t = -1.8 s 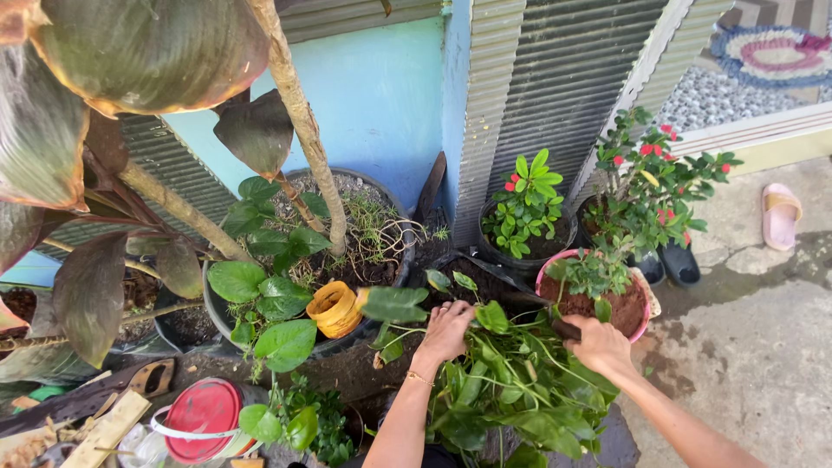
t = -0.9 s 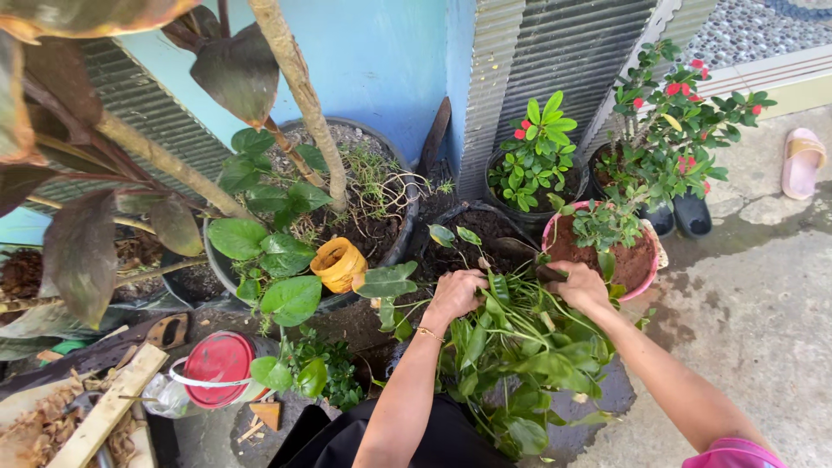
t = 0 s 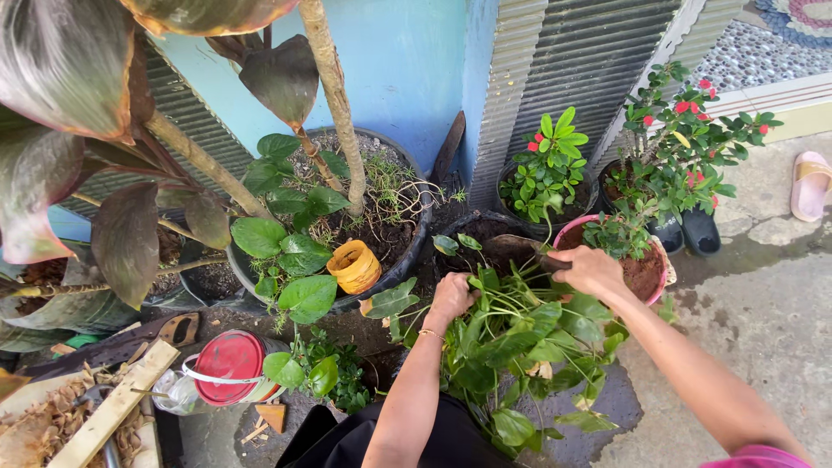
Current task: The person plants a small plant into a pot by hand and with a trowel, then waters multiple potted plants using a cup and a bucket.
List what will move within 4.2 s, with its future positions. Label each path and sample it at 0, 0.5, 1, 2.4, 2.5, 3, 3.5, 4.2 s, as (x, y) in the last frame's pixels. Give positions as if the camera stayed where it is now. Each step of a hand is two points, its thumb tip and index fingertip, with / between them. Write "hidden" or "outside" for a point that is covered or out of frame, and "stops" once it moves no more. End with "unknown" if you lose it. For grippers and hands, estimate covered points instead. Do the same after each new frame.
metal trowel with dark handle: (528, 251) (515, 266) (555, 239) (574, 271) (574, 271) (574, 271) (574, 271) (562, 270)
leafy green plant with long stems: (516, 344) (513, 350) (514, 308) (480, 289) (483, 277) (462, 261) (458, 256) (460, 254)
left hand: (477, 294)/(470, 276) (480, 298)/(474, 282) (465, 277)/(453, 267) (445, 239)/(455, 236) (457, 252)/(456, 247) (459, 341)/(468, 340) (468, 256)/(494, 255) (465, 256)/(453, 259)
right hand: (552, 279)/(546, 255) (531, 281)/(517, 259) (585, 282)/(590, 255) (490, 312)/(488, 307) (488, 303)/(486, 297) (474, 281)/(483, 269) (483, 282)/(477, 264) (572, 272)/(571, 261)

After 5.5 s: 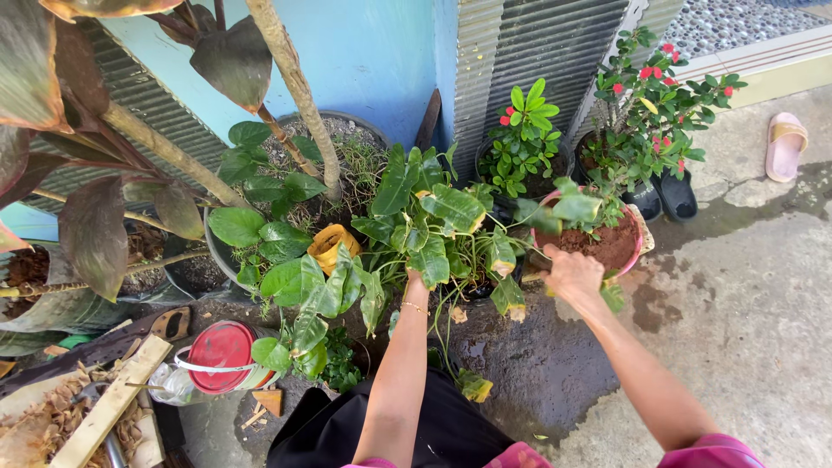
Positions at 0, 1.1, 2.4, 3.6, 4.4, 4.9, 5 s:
metal trowel with dark handle: (537, 261) (527, 266) (577, 250) hidden (564, 263) (529, 263) (534, 267)
leafy green plant with long stems: (435, 234) (433, 241) (434, 243) (443, 252) (427, 228) stops
left hand: (414, 238)/(425, 234) (420, 242)/(428, 240) (459, 242)/(458, 244) (477, 320)/(484, 316) (443, 285)/(480, 233) stops
right hand: (539, 274)/(548, 257) (523, 273)/(531, 266) (592, 289)/(602, 274) (502, 269)/(497, 273) (578, 297)/(587, 288) (538, 295)/(553, 301) (544, 293)/(559, 288)

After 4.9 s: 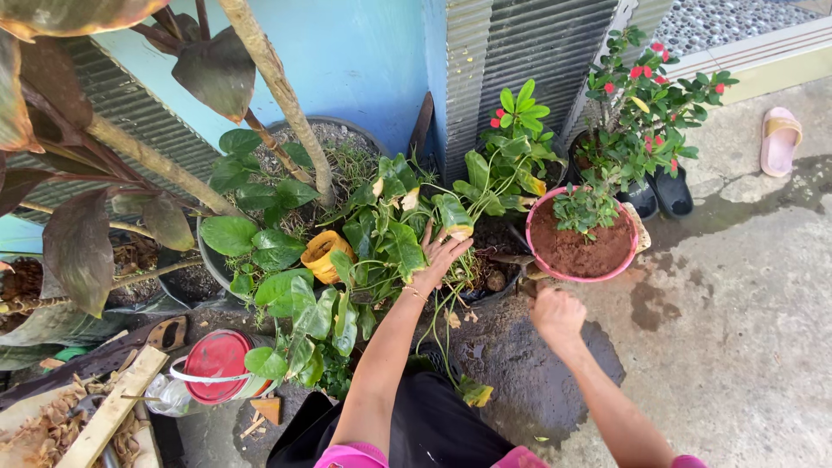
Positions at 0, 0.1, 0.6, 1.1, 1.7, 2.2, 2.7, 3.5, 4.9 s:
metal trowel with dark handle: (523, 268) (528, 272) (524, 278) (527, 286) (530, 286) (501, 258) (521, 252) (539, 285) hidden
leafy green plant with long stems: (416, 234) (416, 234) (415, 239) (413, 235) (412, 237) (415, 236) (417, 237) (427, 251) (441, 252)
left hand: (437, 292)/(470, 240) (439, 291)/(471, 242) (441, 255)/(475, 241) (434, 254)/(469, 238) (444, 252)/(471, 240) (445, 257)/(472, 243) (441, 258)/(470, 243) (440, 287)/(461, 254) (459, 308)/(448, 244)
right hand: (533, 299)/(549, 305) (539, 298)/(555, 292) (540, 318)/(546, 295) (550, 321)/(548, 298) (549, 321)/(555, 293) (508, 292)/(520, 278) (526, 283)/(533, 263) (532, 293)/(545, 280) (528, 292)/(538, 282)

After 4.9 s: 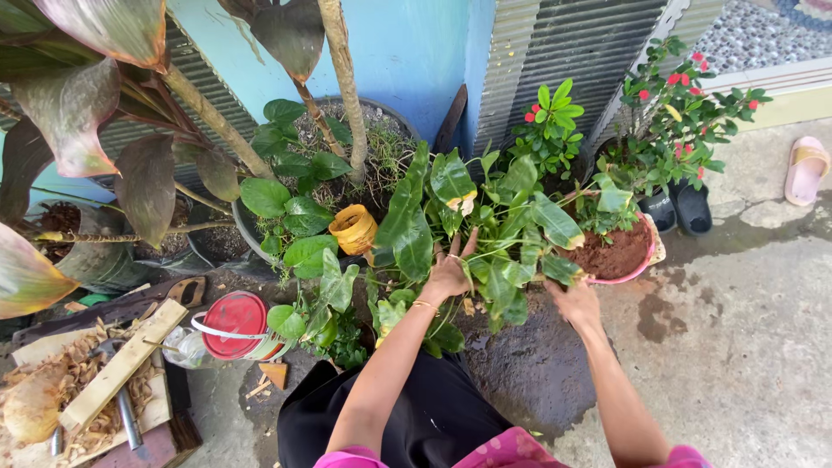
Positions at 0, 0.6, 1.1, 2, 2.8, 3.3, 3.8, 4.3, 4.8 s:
metal trowel with dark handle: hidden (631, 330) (619, 284) (521, 205) (513, 197) (529, 197) stops
leafy green plant with long stems: (468, 234) (491, 225) (490, 232) stops
pink pot with small flowering plant: (608, 242) (608, 242) (608, 242) (608, 242) (604, 236) (604, 239) (600, 240) (592, 245) (605, 250)
left hand: (480, 289)/(476, 226) (479, 269)/(475, 228) (460, 268)/(457, 237) (518, 284)/(521, 272) (510, 271)/(511, 262) (525, 270)/(526, 262) (526, 266)/(525, 260) (528, 271)/(528, 264) (527, 277)/(519, 273)
right hand: (548, 284)/(558, 276) (634, 373)/(631, 370) (630, 334)/(623, 330) (646, 259)/(642, 258) (632, 268)/(627, 270) (617, 273)/(613, 274) (584, 269)/(580, 265) (605, 282)/(606, 279) (644, 249)/(640, 241)

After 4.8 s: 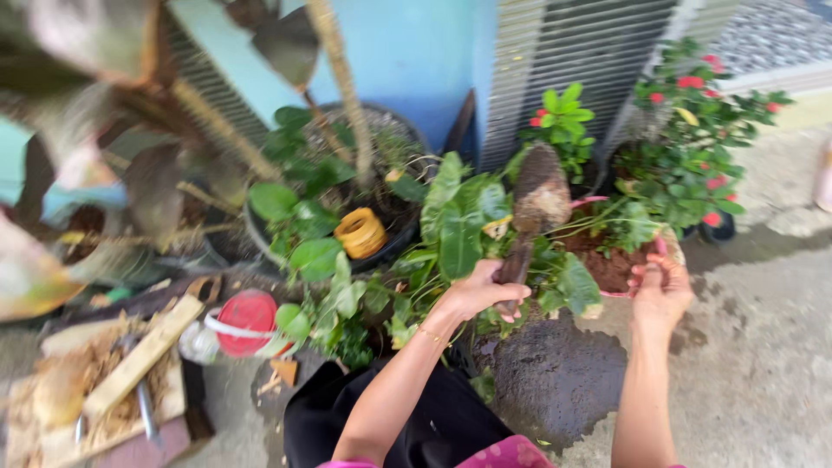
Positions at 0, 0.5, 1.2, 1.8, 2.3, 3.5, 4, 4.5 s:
metal trowel with dark handle: (533, 214) (424, 205) (406, 197) (402, 207) (407, 229) stops
yellow ribbed cup: (360, 233) (360, 233) (361, 225) (349, 225) (397, 304) outside outside outside
left hand: (525, 291)/(518, 287) (418, 281)/(416, 280) (357, 242)/(355, 224) (351, 242)/(343, 236) (381, 335)/(382, 317) outside/(425, 457) outside/(424, 459) outside
right hand: (650, 264)/(645, 256) (399, 235)/(419, 196) (388, 217)/(408, 207) (386, 223)/(396, 221) (415, 317)/(436, 296) outside outside outside

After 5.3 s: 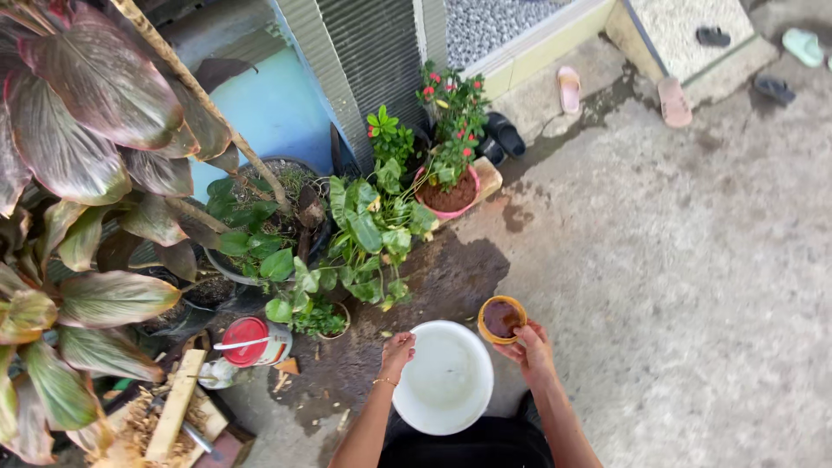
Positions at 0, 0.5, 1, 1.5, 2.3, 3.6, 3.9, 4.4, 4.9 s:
yellow ribbed cup: (502, 320) (546, 235) (509, 131) (470, 63) (450, 24) (454, 30) (446, 29) (429, 24) (434, 30)
left hand: (416, 329)/(415, 330) (464, 299)/(464, 299) (439, 183)/(439, 185) (438, 82)/(441, 86) (429, 76)/(428, 84) (435, 76)/(435, 75) (419, 77)/(420, 77) (422, 78)/(418, 84) (434, 75)/(426, 75)
right hand: (516, 328)/(516, 317) (565, 236)/(565, 232) (526, 128)/(525, 125) (481, 54)/(481, 50) (454, 18)/(455, 10) (456, 26)/(457, 15) (448, 30)/(448, 10) (431, 25)/(433, 9) (438, 30)/(438, 13)

